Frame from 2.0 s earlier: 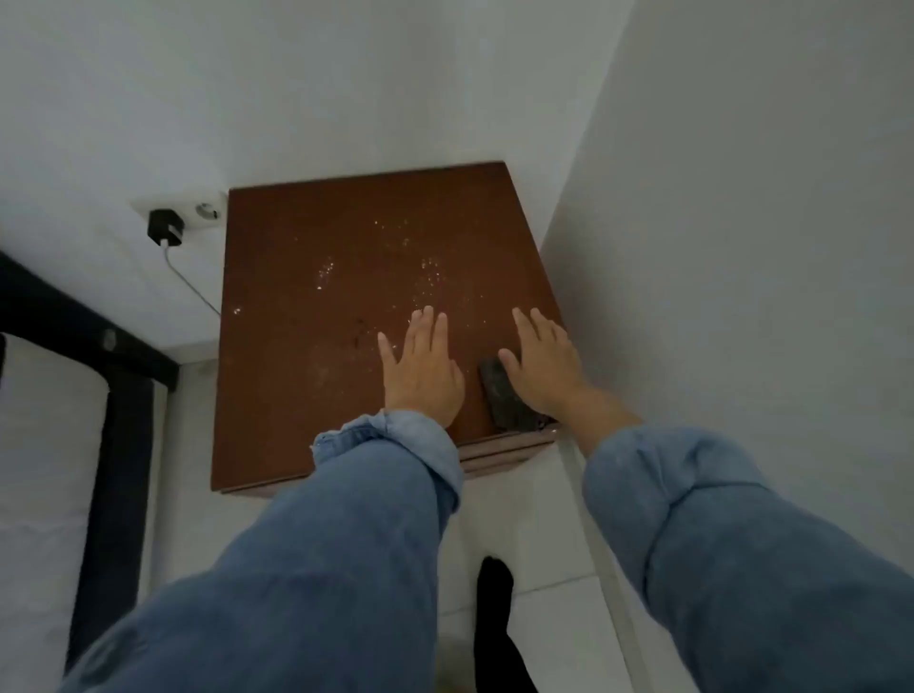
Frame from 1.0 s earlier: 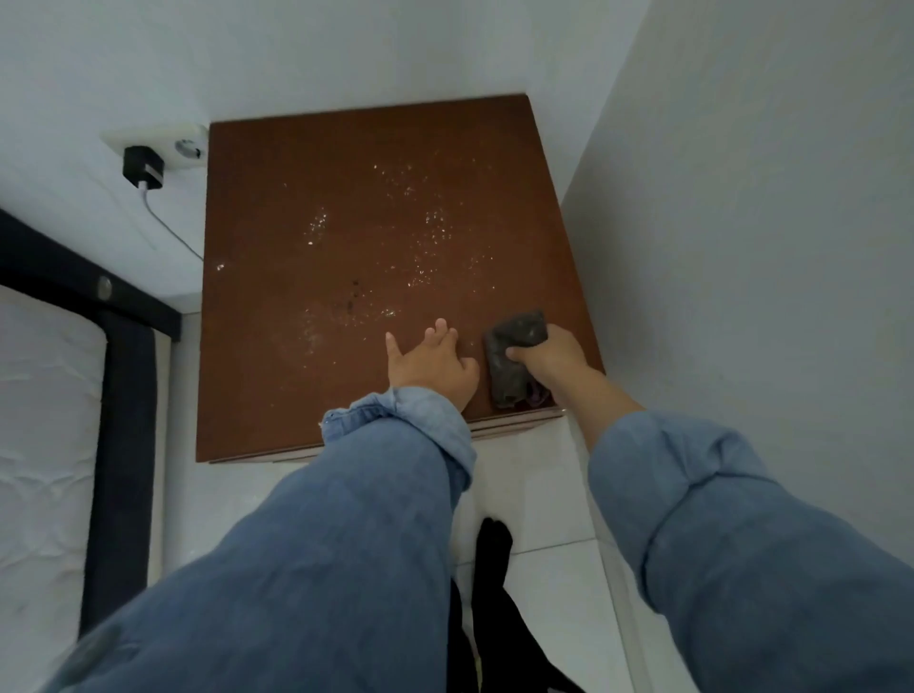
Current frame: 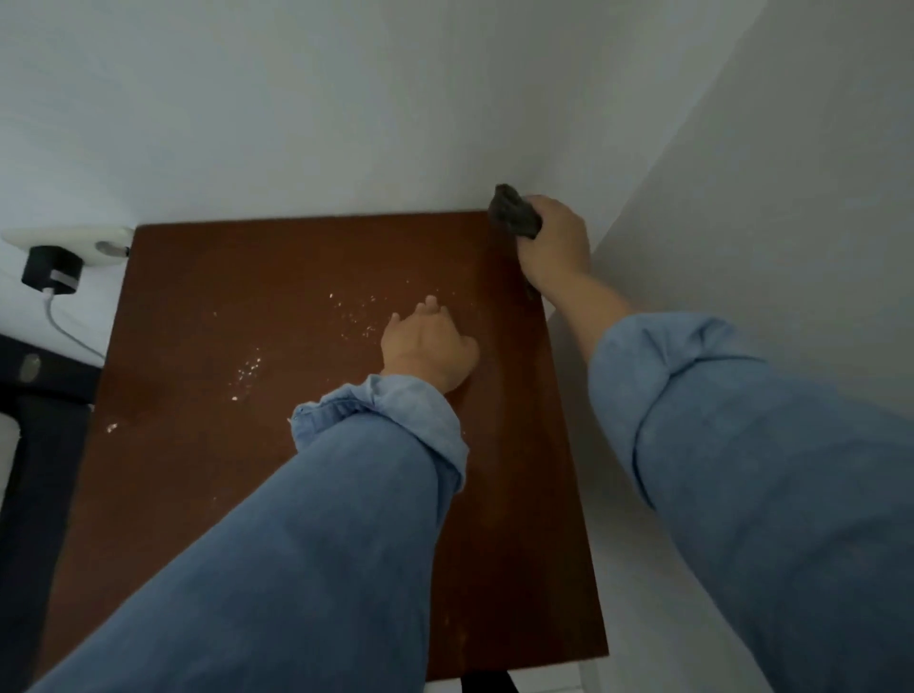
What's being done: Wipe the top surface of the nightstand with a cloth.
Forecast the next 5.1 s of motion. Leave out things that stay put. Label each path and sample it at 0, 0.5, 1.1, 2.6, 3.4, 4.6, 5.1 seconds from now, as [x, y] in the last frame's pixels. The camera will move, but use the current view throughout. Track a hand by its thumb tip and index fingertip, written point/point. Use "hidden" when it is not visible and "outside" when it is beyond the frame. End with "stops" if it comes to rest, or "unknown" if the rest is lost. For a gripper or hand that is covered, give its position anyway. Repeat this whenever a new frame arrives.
dark grey cloth: [516, 214] [473, 240] [493, 350] [519, 554] [560, 664] [418, 234] [434, 434]
left hand: [464, 334]/[440, 303] [464, 341]/[443, 298] [463, 362]/[446, 315] [450, 565]/[423, 488] [437, 547]/[420, 504] [403, 343]/[386, 304] [394, 348]/[384, 308]
right hand: [524, 227]/[508, 218] [486, 247]/[459, 230] [516, 353]/[475, 336] [543, 529]/[498, 505] [542, 609]/[522, 575] [429, 237]/[416, 228] [471, 432]/[419, 415]

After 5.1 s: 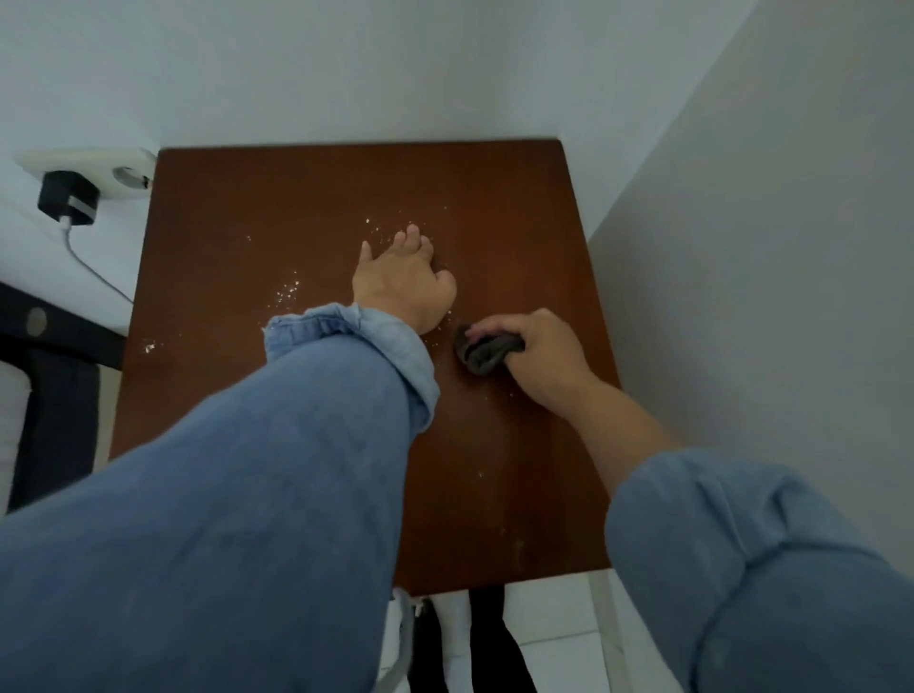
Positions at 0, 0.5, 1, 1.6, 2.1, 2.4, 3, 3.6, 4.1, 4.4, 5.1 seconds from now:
dark grey cloth: [487, 350] [494, 358] [499, 448] [572, 609] [489, 337] [439, 172] [414, 193] [435, 388] [428, 381] [430, 388] [495, 594]
left hand: [437, 271]/[423, 235] [458, 361]/[440, 312] [443, 487]/[433, 427] [454, 500]/[439, 436] [395, 353]/[388, 307] [383, 296]/[370, 254] [385, 302]/[367, 254] [382, 292]/[367, 260] [370, 461]/[356, 405] [365, 466]/[357, 409] [380, 480]/[359, 419]
right hand: [519, 356]/[466, 338] [517, 364]/[472, 349] [527, 456]/[472, 441] [566, 604]/[533, 589] [477, 328]/[466, 315] [453, 178]/[431, 178] [431, 194]/[399, 183] [471, 386]/[416, 372] [464, 376]/[414, 366] [462, 389]/[411, 376] [501, 582]/[468, 591]

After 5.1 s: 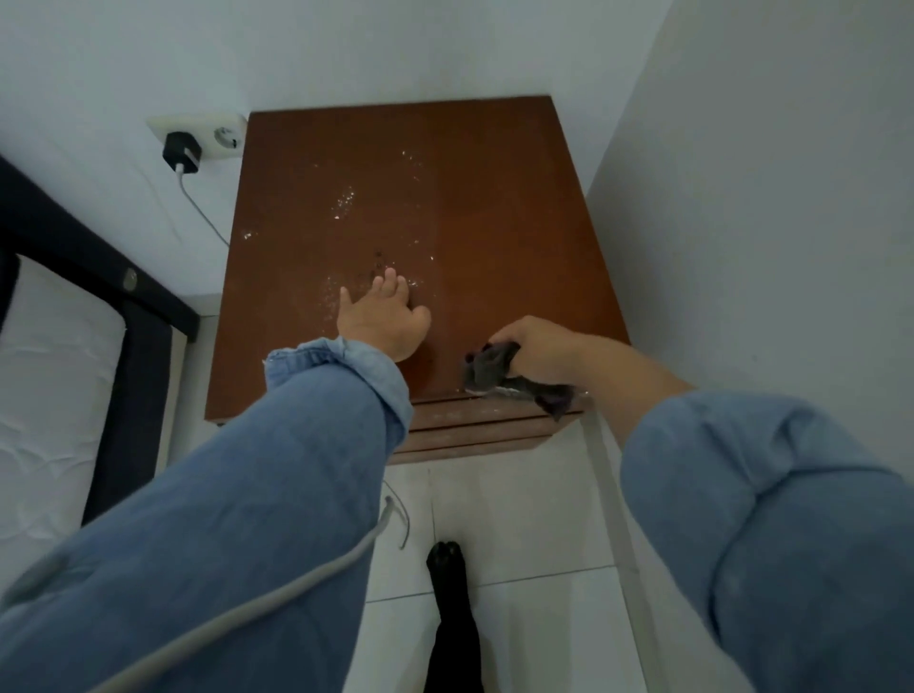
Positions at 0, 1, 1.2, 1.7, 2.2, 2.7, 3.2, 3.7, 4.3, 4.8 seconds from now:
dark grey cloth: [507, 374] [403, 78] [396, 104] [411, 186] [423, 273] [421, 272] [455, 410] [410, 290] [366, 104] [360, 121]
left hand: [419, 306]/[401, 275] [389, 187]/[370, 191] [384, 192]/[368, 192] [368, 193]/[364, 190] [366, 193]/[361, 190] [362, 308]/[359, 292] [358, 314]/[356, 298] [341, 282]/[340, 271] [337, 214]/[322, 199] [330, 218]/[323, 200]
right hand: [511, 363]/[486, 375] [406, 78]/[395, 74] [396, 95]/[390, 102] [433, 186]/[397, 179] [455, 272]/[410, 260] [449, 268]/[406, 265] [474, 409]/[444, 410] [404, 280]/[396, 267] [378, 104]/[359, 97] [368, 116]/[356, 116]

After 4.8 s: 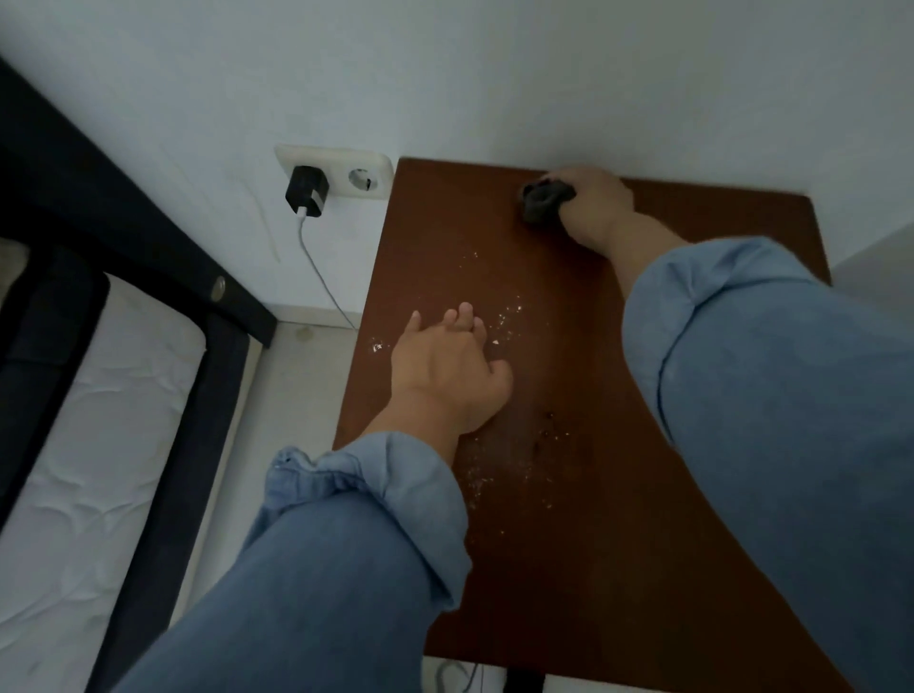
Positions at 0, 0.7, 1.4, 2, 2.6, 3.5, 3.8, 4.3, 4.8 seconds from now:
dark grey cloth: [543, 201] [538, 459] [535, 474] outside [545, 258] [486, 374] [485, 385] [486, 372] [475, 494]
left hand: [491, 355]/[478, 310] [490, 381]/[477, 334] [480, 497]/[480, 439] [481, 513]/[481, 452] [451, 331]/[443, 288] [445, 309]/[444, 277] [440, 305]/[435, 278] [426, 471]/[427, 414] [421, 472]/[425, 420]
right hand: [558, 200]/[537, 191] [577, 468]/[519, 447] [570, 482]/[520, 448] [590, 680]/outside [555, 258]/[534, 245] [517, 378]/[468, 341] [519, 389]/[467, 359] [518, 380]/[467, 357] [510, 505]/[454, 468]

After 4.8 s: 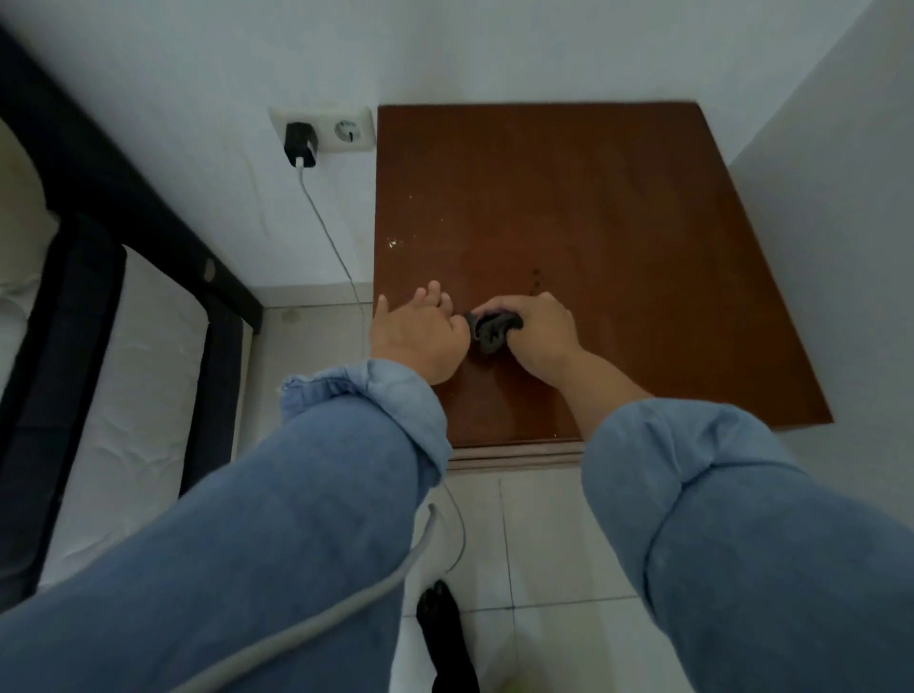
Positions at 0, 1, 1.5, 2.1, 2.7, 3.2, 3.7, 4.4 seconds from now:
dark grey cloth: [493, 330] [537, 353] [463, 159] [419, 120] [437, 236] [436, 245] [447, 375] [474, 456]
left hand: [450, 314]/[443, 290] [459, 318]/[447, 292] [407, 223]/[393, 192] [408, 213]/[398, 196] [411, 230]/[394, 212] [411, 335]/[400, 296] [407, 341]/[397, 303] [410, 349]/[399, 308]
right hand: [521, 332]/[474, 315] [533, 343]/[511, 331] [467, 159]/[453, 148] [429, 113]/[410, 111] [454, 235]/[413, 216] [455, 241]/[418, 227] [472, 375]/[425, 350] [472, 448]/[444, 450]

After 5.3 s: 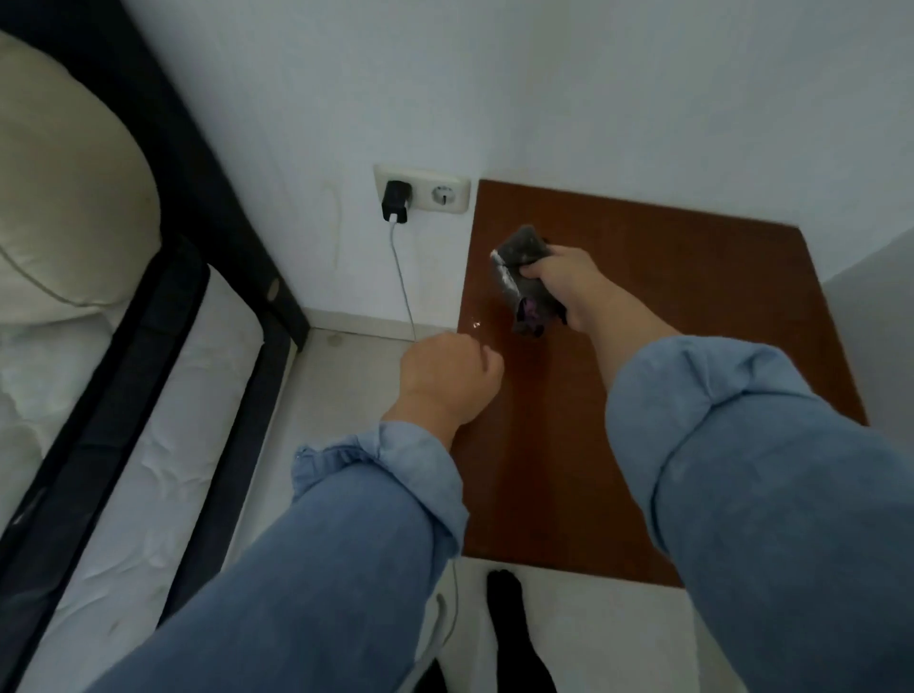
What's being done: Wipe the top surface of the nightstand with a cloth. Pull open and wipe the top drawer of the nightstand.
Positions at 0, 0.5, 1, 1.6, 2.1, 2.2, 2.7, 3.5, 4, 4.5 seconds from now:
dark grey cloth: [524, 279] [491, 171] [473, 244] [472, 258] [468, 335] [468, 334] [461, 429] outside [809, 627] [825, 650]
wooden top drawer: [659, 581] [659, 581] [659, 581] [659, 581] [659, 581] [659, 581] [659, 581] [659, 581] [634, 580] [643, 606]
left hand: [487, 346]/[467, 371] [503, 295]/[477, 274] [493, 290]/[476, 275] [491, 405]/[475, 361] [457, 534]/[452, 491] [461, 542]/[453, 484] [460, 540]/[397, 471] [481, 668]/[484, 629] [498, 592]/[447, 517] [501, 628]/[456, 557]
right hand: [522, 275]/[515, 258] [504, 170]/[491, 171] [488, 243]/[462, 232] [486, 253]/[461, 248] [486, 329]/[463, 316] [485, 327]/[461, 314] [482, 419]/[451, 402] outside/[723, 673] [843, 605]/[860, 583] [829, 657]/[868, 608]

